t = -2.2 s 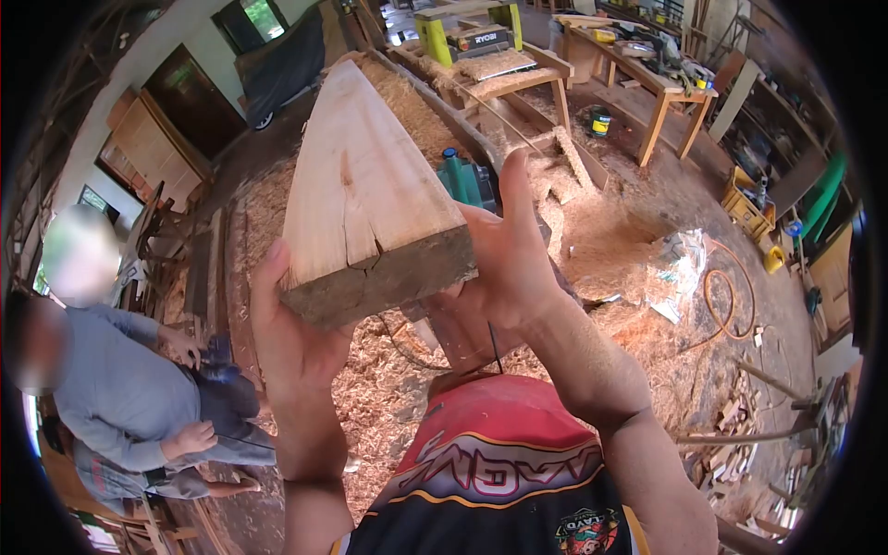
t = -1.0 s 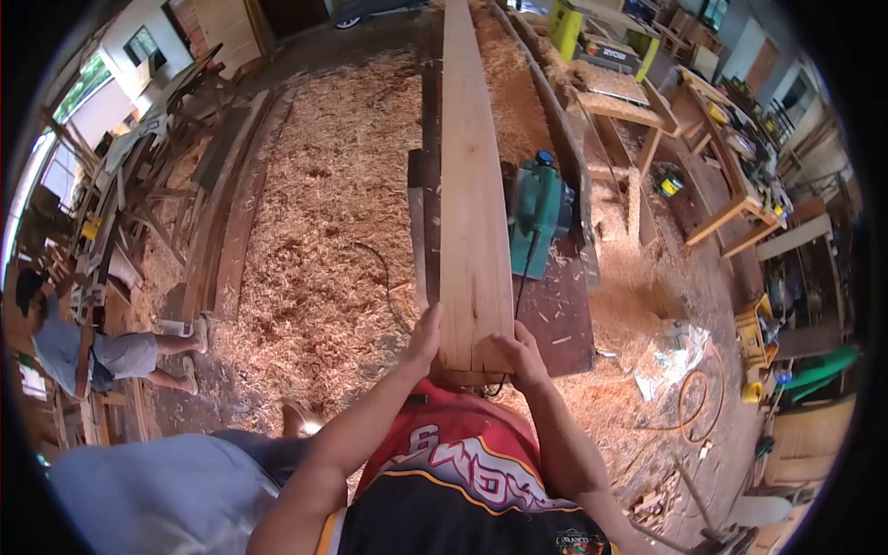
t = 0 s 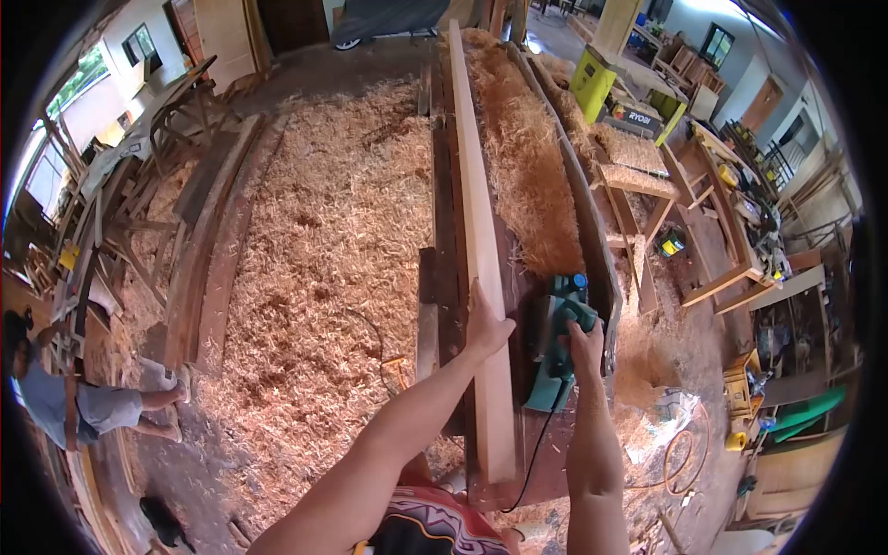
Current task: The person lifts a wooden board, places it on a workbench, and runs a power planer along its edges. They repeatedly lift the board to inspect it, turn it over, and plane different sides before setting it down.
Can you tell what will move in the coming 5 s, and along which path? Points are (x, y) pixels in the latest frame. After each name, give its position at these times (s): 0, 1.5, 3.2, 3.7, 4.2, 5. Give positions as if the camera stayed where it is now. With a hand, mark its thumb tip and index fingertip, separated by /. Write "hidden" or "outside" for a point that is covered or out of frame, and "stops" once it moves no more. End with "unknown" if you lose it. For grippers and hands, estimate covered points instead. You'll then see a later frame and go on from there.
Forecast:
long pale wooden board: (480, 229) (495, 305) (493, 313) (492, 301) (491, 290) (502, 294)
teal electric hand planer: (562, 344) (515, 458) (513, 491) (515, 463) (517, 429) (583, 370)
left hand: (509, 321)/(474, 280) (446, 308)/(473, 313) (496, 251)/(481, 204) unknown
right hand: (571, 322)/(575, 311) (513, 507)/(525, 488) outside/(518, 546) unknown

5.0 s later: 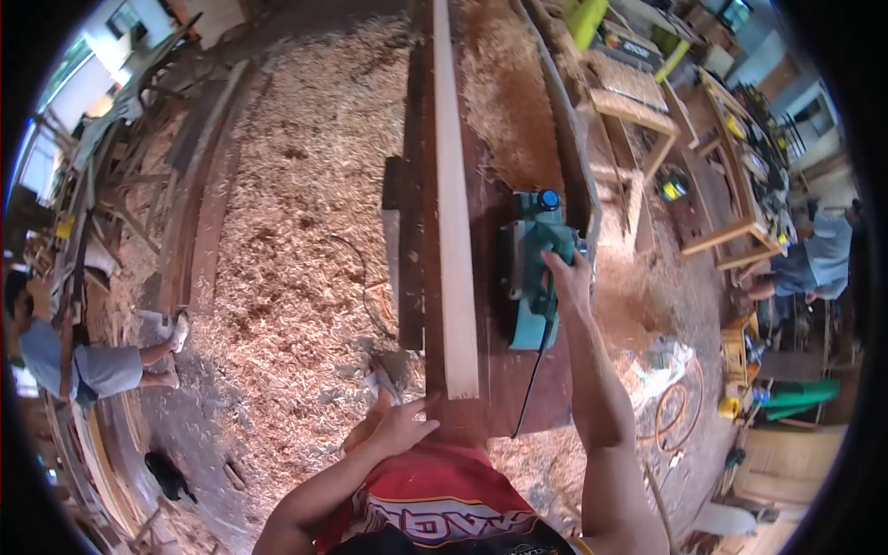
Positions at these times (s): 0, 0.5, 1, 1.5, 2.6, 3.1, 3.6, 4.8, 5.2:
long pale wooden board: (452, 187) (436, 138) (359, 285) (344, 385) (385, 388) (375, 362) (245, 411) (293, 390) (244, 508)
teal electric hand planer: (541, 271) (514, 346) stops
left hand: (435, 421)/(432, 401) (408, 421)/(408, 421) (304, 459)/(359, 435) outside/(286, 527) outside/(321, 548) (358, 465)/(437, 435) (309, 501)/(398, 470) (358, 506)/(379, 490) outside
right hand: (546, 249)/(547, 250) (439, 385)/(481, 337) (424, 535)/(414, 457) outside/(413, 543) outside/(452, 544) outside/(435, 516) (437, 530)/(463, 540) (415, 528)/(417, 500) outside/(397, 521)

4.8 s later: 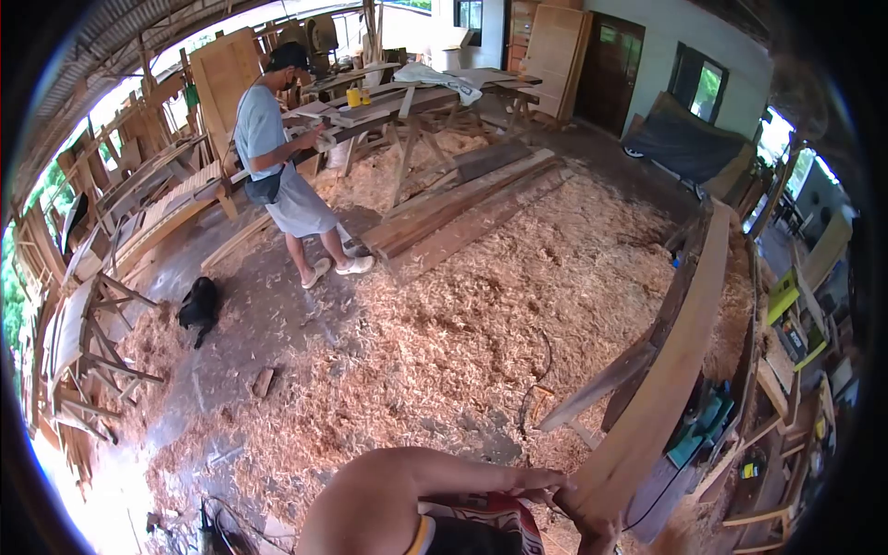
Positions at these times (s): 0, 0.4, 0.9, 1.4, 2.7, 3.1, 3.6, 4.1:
long pale wooden board: (677, 368) (701, 376) (748, 407) (751, 434) (714, 357) (669, 358) (591, 433) (593, 421)
left hand: (575, 485)/(576, 489) (626, 455)/(628, 469) (690, 417)/(694, 432) (718, 412)/(719, 435) (670, 457)/(662, 423) (596, 451)/(602, 416) (463, 548)/(449, 515) (466, 524)/(464, 514)
right hand: (609, 517)/(607, 505) (635, 516)/(634, 491) (676, 508)/(696, 459) (701, 507)/(721, 462) (620, 488)/(638, 490) (637, 446)/(648, 424) (619, 406)/(615, 400) (649, 375)/(642, 363)

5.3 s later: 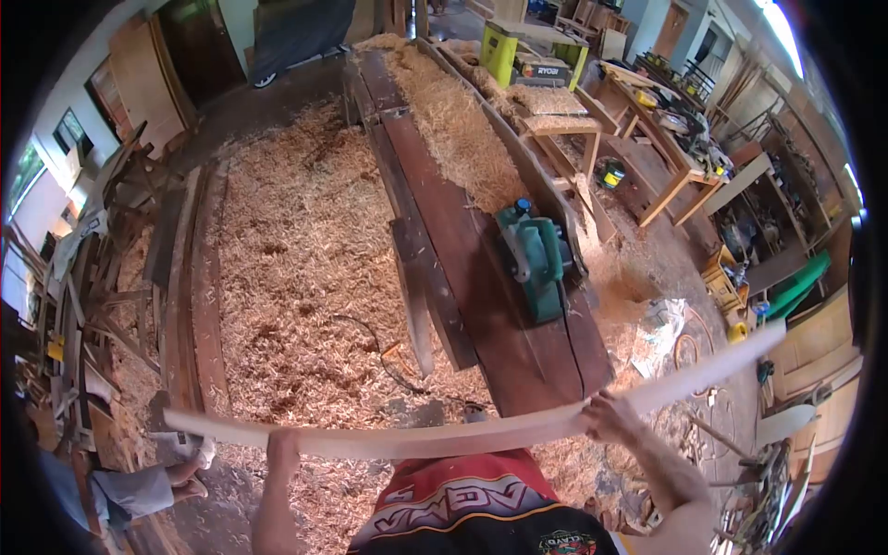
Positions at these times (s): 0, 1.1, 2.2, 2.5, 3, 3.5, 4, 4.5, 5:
long pale wooden board: (465, 438) (455, 203) (501, 308) (552, 426) outside (632, 551) (478, 278) (479, 277) (494, 320)
teal electric hand planer: (534, 259) (534, 259) (534, 259) (534, 259) (534, 259) (534, 259) (534, 259) (534, 260) (601, 445)
left hand: (294, 442)/(299, 434) (433, 177)/(435, 167) (574, 488)/(542, 461) (564, 539)/(562, 501) outside outside/(649, 526) (555, 440)/(520, 417) (512, 307)/(481, 288) (510, 307)/(487, 287)
right hand: (588, 430)/(584, 413) (580, 434)/(596, 424) (554, 475)/(528, 478) (602, 522)/(591, 505) outside/(684, 534) (688, 539)/(679, 516) (594, 367)/(591, 358) (537, 247)/(538, 245) (619, 460)/(618, 449)

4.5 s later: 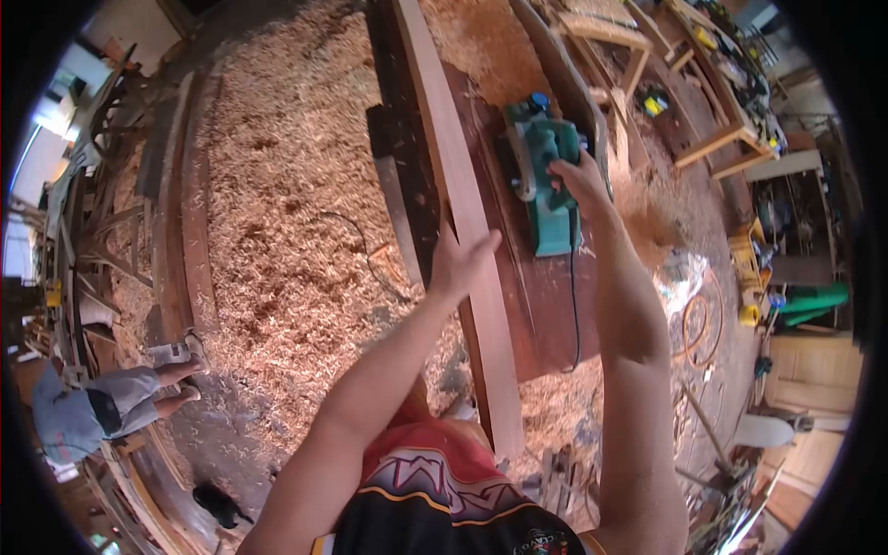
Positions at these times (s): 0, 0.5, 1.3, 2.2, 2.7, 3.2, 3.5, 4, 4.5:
long pale wooden board: (458, 187) (474, 249) (463, 197) (469, 221) (496, 384) (468, 223) (460, 177) (490, 328) (462, 188)
teal electric hand planer: (547, 173) (580, 440) (512, 408) (523, 458) (484, 254) (519, 459) (508, 361) (466, 174) (520, 443)
left hand: (498, 237)/(460, 202) (497, 236)/(470, 201) (444, 224)/(442, 198) (461, 134)/(441, 87) (437, 104)/(433, 92) (452, 123)/(437, 93) (401, 104)/(428, 109) (397, 116)/(424, 118) (423, 109)/(427, 111)
right hand: (551, 158)/(552, 154) (591, 479)/(595, 464) (512, 480)/(524, 458) (535, 536)/(536, 511) (501, 186)/(490, 218) (534, 538)/(529, 513) (531, 444)/(521, 426) (475, 79)/(461, 125) (544, 525)/(535, 507)

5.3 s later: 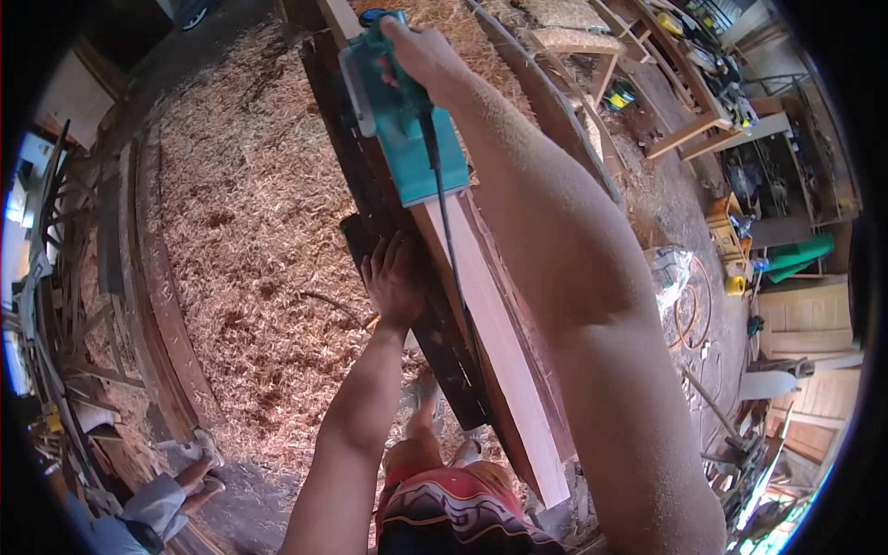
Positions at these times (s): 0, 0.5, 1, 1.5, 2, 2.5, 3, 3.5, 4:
long pale wooden board: (465, 271) (465, 271) (491, 318) (473, 299) (426, 379) outside hidden hidden outside
teal electric hand planer: (402, 111) (572, 496) (642, 482) (598, 320) (610, 384) stops
left hand: (418, 262)/(406, 234) (423, 264)/(418, 241) (544, 469)/(509, 433) (566, 509)/(524, 492) (493, 544)/(459, 516) outside unknown
right hand: (386, 25)/(379, 55) outside/(589, 527) (645, 495)/(647, 486) (576, 260)/(578, 256) (516, 497)/(518, 461) outside unknown

